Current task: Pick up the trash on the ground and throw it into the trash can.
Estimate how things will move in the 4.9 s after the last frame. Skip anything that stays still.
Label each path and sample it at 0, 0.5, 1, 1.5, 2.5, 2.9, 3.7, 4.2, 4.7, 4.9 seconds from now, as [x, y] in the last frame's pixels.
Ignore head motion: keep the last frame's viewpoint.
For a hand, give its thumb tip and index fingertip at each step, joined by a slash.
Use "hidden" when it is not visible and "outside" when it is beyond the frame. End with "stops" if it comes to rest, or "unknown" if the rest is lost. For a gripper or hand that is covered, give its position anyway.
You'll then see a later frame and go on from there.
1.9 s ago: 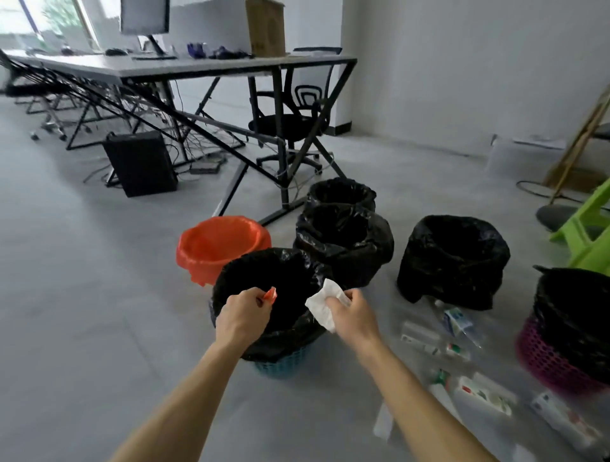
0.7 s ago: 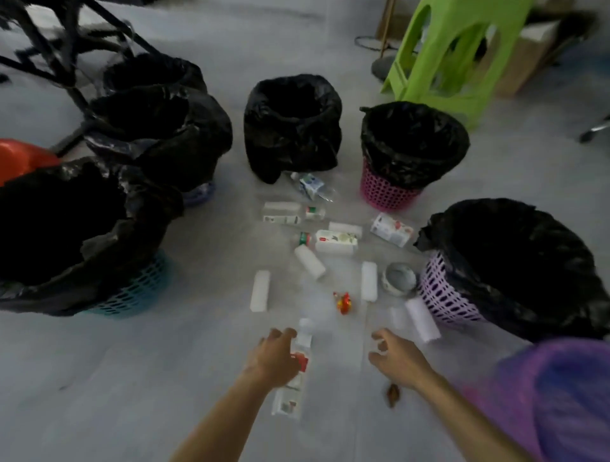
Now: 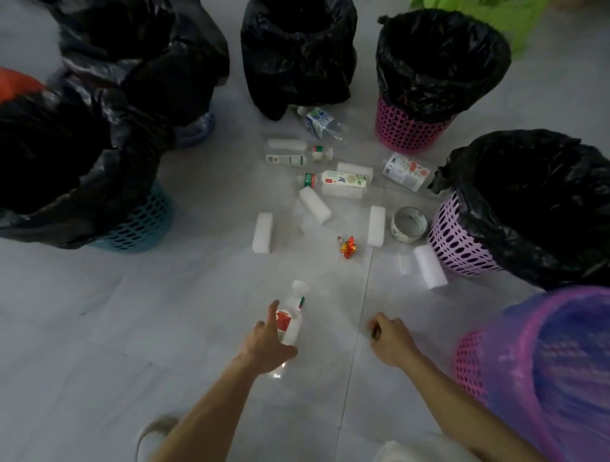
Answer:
clear bottle with red and white label: [288, 327] [165, 205] [31, 196] [87, 175] stops
brown scrap: [376, 331] [255, 207] [9, 90] hidden hidden hidden hidden hidden hidden hidden
crumpled red and yellow wrapper: [348, 247] [348, 247] [348, 247] [348, 247] [348, 247] [325, 287] [8, 156] hidden hidden hidden
white foam block: [430, 266] [430, 266] hidden hidden [420, 259] [381, 271] [90, 123] hidden hidden hidden
left hand: [295, 349]/[275, 298] [157, 229]/[119, 163] outside [113, 157]/[122, 142] [337, 264]/[352, 241] [317, 279]/[326, 276] [15, 150]/[5, 138] [5, 168]/[8, 170] [220, 217]/[221, 206] [261, 234]/[259, 220]
right hand: [378, 342]/[372, 334] [250, 226]/[249, 206] [13, 122]/[10, 100] [163, 140]/[156, 135] [389, 273]/[396, 267] [375, 289]/[367, 287] [95, 111]/[96, 115] [51, 97]/[80, 124] [262, 232]/[267, 228] [301, 233]/[307, 227]

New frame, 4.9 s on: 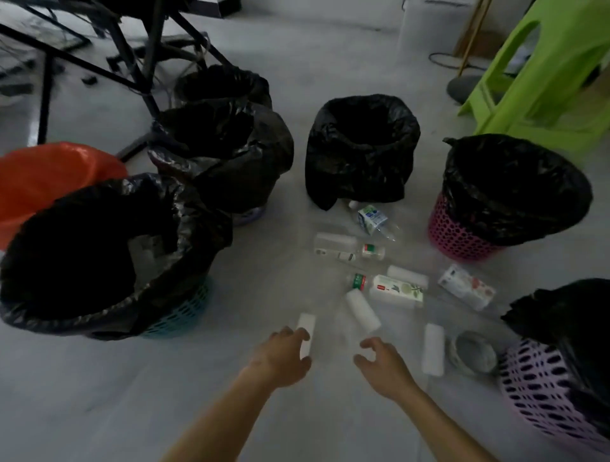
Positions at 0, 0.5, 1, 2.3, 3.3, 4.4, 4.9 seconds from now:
white foam block: [305, 332] [296, 343] [260, 353] [93, 294] hidden hidden hidden
white foam block: [363, 311] [365, 317] [333, 347] [138, 261] hidden hidden hidden
white foam block: [434, 349] [434, 349] [434, 349] [434, 349] [432, 345] [149, 243] [94, 260]
roll of tape: [473, 353] [473, 353] [473, 353] [473, 353] [468, 358] [258, 279] [136, 241]
left hand: [311, 354]/[307, 331] [303, 373]/[304, 353] [262, 380]/[270, 369] [209, 289]/[216, 271] [434, 379]/[449, 353] [147, 270]/[157, 236] [64, 312]/[105, 281]
right hand: [354, 356]/[359, 346] [344, 349]/[355, 333] [330, 379]/[326, 376] [264, 306]/[258, 295] [478, 389]/[466, 371] [260, 269]/[266, 288] [165, 244]/[135, 222]

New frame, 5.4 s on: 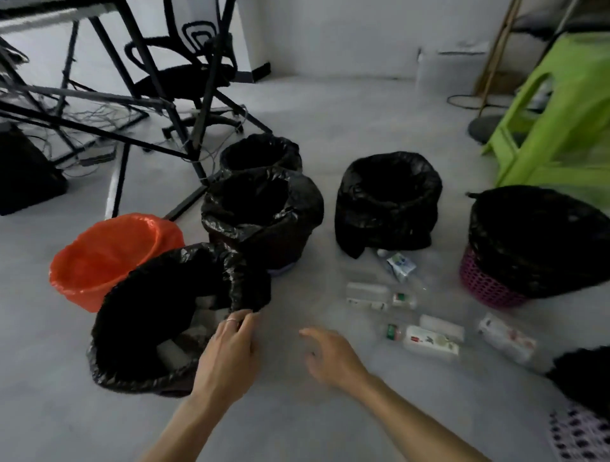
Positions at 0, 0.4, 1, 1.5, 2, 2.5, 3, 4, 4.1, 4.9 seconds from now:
white foam block: [442, 328] [442, 328] [435, 342] [399, 379] [236, 282] [206, 322] hidden hidden hidden hidden
bottle with white and green floral label: [427, 341] [427, 341] [389, 365] [322, 326] [182, 310] [181, 341] [181, 341] hidden hidden hidden
clear bottle with green neck band: [375, 297] [375, 297] [375, 297] [375, 297] [375, 297] [375, 297] [375, 297] [366, 371] [359, 369] [205, 322]
bottle with white and pink fruit label: [508, 338] [508, 338] [508, 338] [508, 338] [508, 338] [508, 338] [508, 338] [435, 369] [420, 372] [264, 285]
left hand: [253, 341]/[260, 316] [393, 343]/[399, 319] [380, 384]/[378, 353] [331, 347]/[310, 329] [191, 301]/[170, 307] [182, 312]/[177, 311] [377, 323]/[371, 311] [369, 387]/[360, 356] [365, 386]/[353, 352] [209, 317]/[181, 305]
right hand: [306, 353]/[299, 334] [455, 360]/[450, 342] [449, 358]/[447, 336] [398, 369]/[406, 378] [243, 277]/[247, 286] [236, 310]/[237, 307] [437, 359]/[443, 350] [436, 390]/[457, 348] [420, 393]/[440, 353] [256, 302]/[261, 289]

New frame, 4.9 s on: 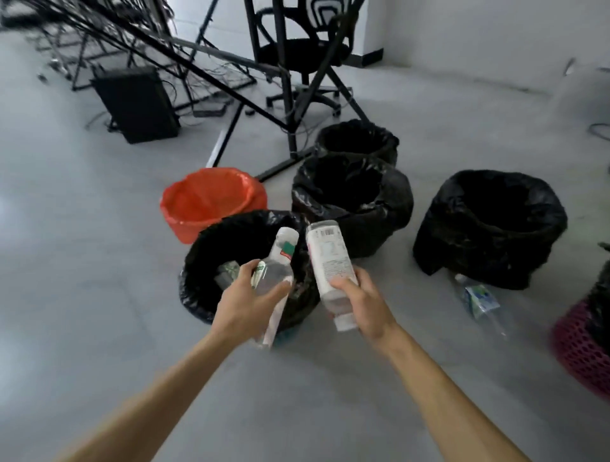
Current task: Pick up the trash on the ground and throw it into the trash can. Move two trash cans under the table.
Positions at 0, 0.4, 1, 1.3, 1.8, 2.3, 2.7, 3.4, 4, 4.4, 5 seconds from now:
clear bottle with green neck band: [273, 283] [258, 270] stops
bottle with white and pink fruit label: [332, 267] [277, 268] stops
clear bottle with blue label: [482, 303] [482, 303] [482, 303] [482, 303] [469, 318] [415, 245] [301, 210] [229, 289] stops
teal trash can with black liner: [250, 272] [250, 272] [250, 272] [250, 272] [250, 272] [250, 272] [261, 292] [267, 288] [266, 291] [230, 308] [202, 385]
lavender-blue trash can with black liner: [352, 203] [352, 203] [352, 203] [352, 203] [352, 203] [352, 203] [352, 203] [352, 203] [352, 203] [352, 203] [317, 245]
left hand: [288, 280]/[262, 260] [251, 264]/[237, 254] [399, 259]/[403, 240] [414, 314]/[411, 294] [405, 332]/[404, 309] [381, 219]/[380, 214] [232, 235]/[225, 225] [194, 293]/[188, 286] [203, 309]/[205, 294] [169, 336]/[169, 320] [97, 413]/[100, 399]
right hand: [332, 281]/[337, 270] [294, 280]/[308, 258] [439, 288]/[454, 284] [472, 307]/[497, 288] [453, 341]/[478, 325] [454, 244]/[437, 237] [331, 215]/[317, 201] [280, 262]/[289, 225] [304, 271]/[304, 252] [330, 190]/[330, 223] [325, 285]/[320, 285]

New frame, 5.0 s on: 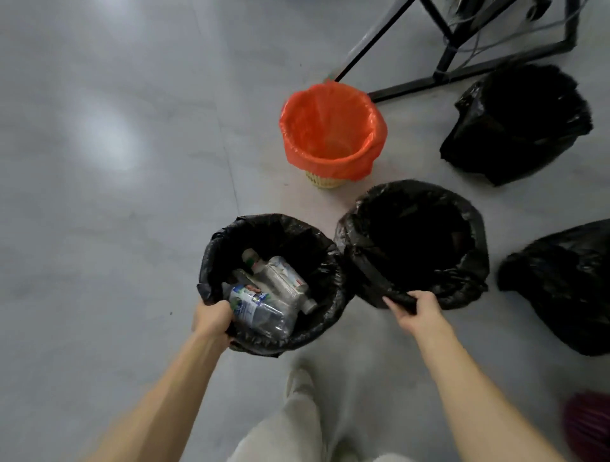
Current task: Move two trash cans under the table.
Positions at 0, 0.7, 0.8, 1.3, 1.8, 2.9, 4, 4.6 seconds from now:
teal trash can with black liner: [274, 283] [70, 251] [47, 224] outside [6, 25] outside outside outside
lavender-blue trash can with black liner: [413, 245] outside outside outside outside outside outside outside

